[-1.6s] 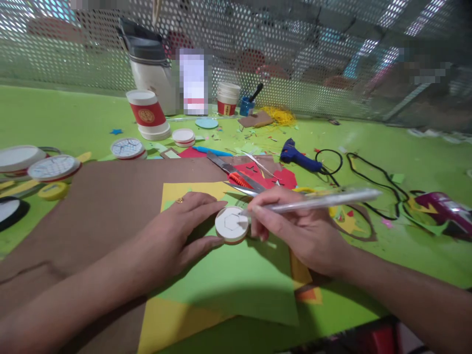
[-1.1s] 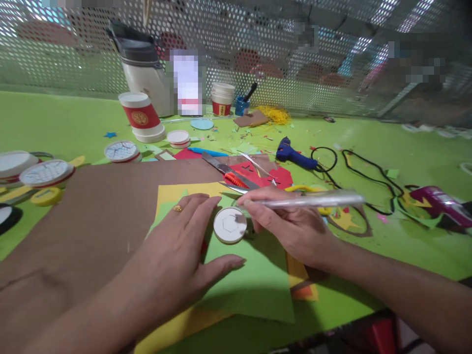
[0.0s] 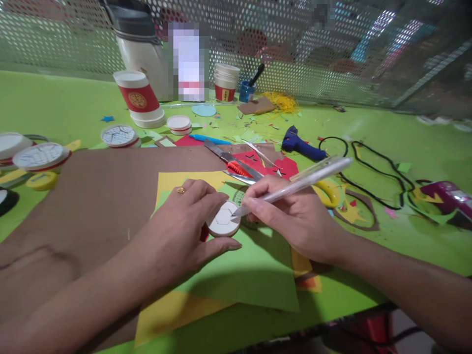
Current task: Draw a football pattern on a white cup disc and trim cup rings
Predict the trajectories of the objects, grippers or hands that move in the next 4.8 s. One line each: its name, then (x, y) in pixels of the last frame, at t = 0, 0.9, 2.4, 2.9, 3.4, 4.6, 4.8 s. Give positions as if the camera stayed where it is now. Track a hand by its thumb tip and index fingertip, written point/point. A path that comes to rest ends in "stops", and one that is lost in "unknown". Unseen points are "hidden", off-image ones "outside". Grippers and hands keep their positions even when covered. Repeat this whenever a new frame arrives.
translucent white pen: (291, 189) (274, 184) (273, 186) (272, 187) (271, 188) (275, 191) (276, 190)
left hand: (237, 238)/(224, 220) (227, 230)/(234, 210) (229, 229)/(234, 206) (229, 229)/(233, 207) (228, 226)/(233, 206) (222, 229)/(228, 181) (222, 229)/(230, 182)

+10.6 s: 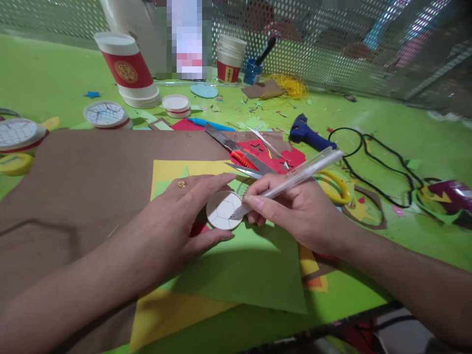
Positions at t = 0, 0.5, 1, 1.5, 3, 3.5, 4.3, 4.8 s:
translucent white pen: (285, 186) (286, 185) (286, 187) (287, 186) (286, 180) (295, 178) (287, 184) (286, 185)
left hand: (229, 228)/(235, 179) (231, 228)/(236, 180) (230, 226)/(235, 179) (232, 228)/(236, 179) (231, 233)/(234, 176) (217, 230)/(236, 176) (227, 229)/(230, 171) (228, 231)/(233, 173)
right hand: (244, 204)/(245, 210) (244, 205)/(246, 212) (245, 206)/(246, 213) (244, 204)/(246, 211) (245, 196)/(247, 206) (253, 189)/(252, 199) (246, 203)/(247, 211) (245, 205)/(245, 212)

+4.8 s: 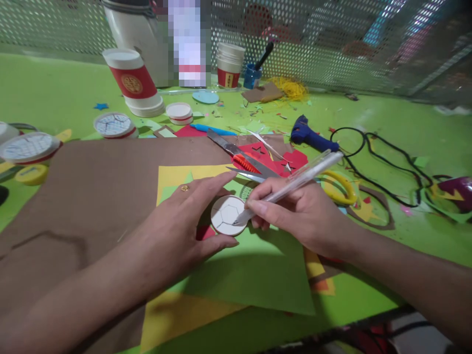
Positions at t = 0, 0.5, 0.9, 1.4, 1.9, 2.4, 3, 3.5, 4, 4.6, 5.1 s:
right hand: (248, 208)/(248, 215) (250, 203)/(253, 212) (247, 207)/(248, 213) (248, 208)/(249, 215) (246, 208)/(248, 215) (248, 210)/(249, 217) (248, 211)/(250, 218) (250, 199)/(252, 209) (252, 196)/(254, 206) (250, 206)/(250, 211) (249, 205)/(251, 211)

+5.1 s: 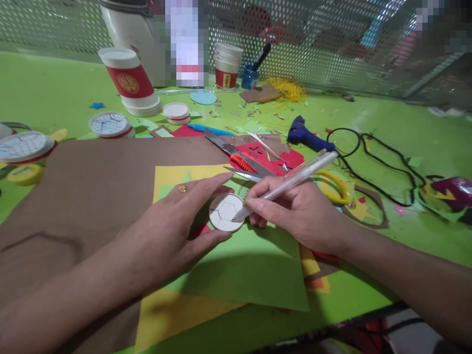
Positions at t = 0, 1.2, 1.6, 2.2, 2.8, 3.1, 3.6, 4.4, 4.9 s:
right hand: (245, 205)/(247, 211) (246, 207)/(247, 213) (248, 211)/(251, 217) (250, 197)/(253, 207) (247, 197)/(251, 208) (252, 190)/(252, 202) (250, 199)/(253, 207) (247, 203)/(249, 209) (247, 203)/(249, 210)

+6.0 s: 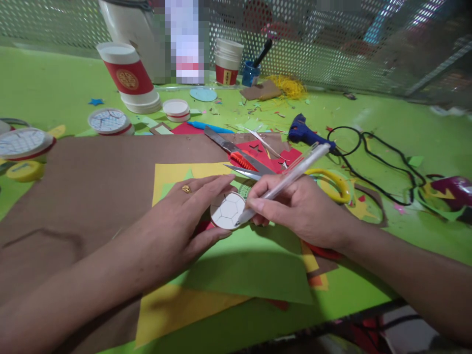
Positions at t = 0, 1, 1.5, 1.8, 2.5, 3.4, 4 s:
left hand: (229, 223)/(233, 183) (229, 224)/(228, 171) (228, 224)/(233, 176) (224, 222)/(229, 173) (228, 223)/(234, 177) stops
right hand: (247, 206)/(250, 211) (247, 191)/(250, 204) (248, 198)/(251, 206) (247, 198)/(249, 206) (246, 201)/(249, 208) stops

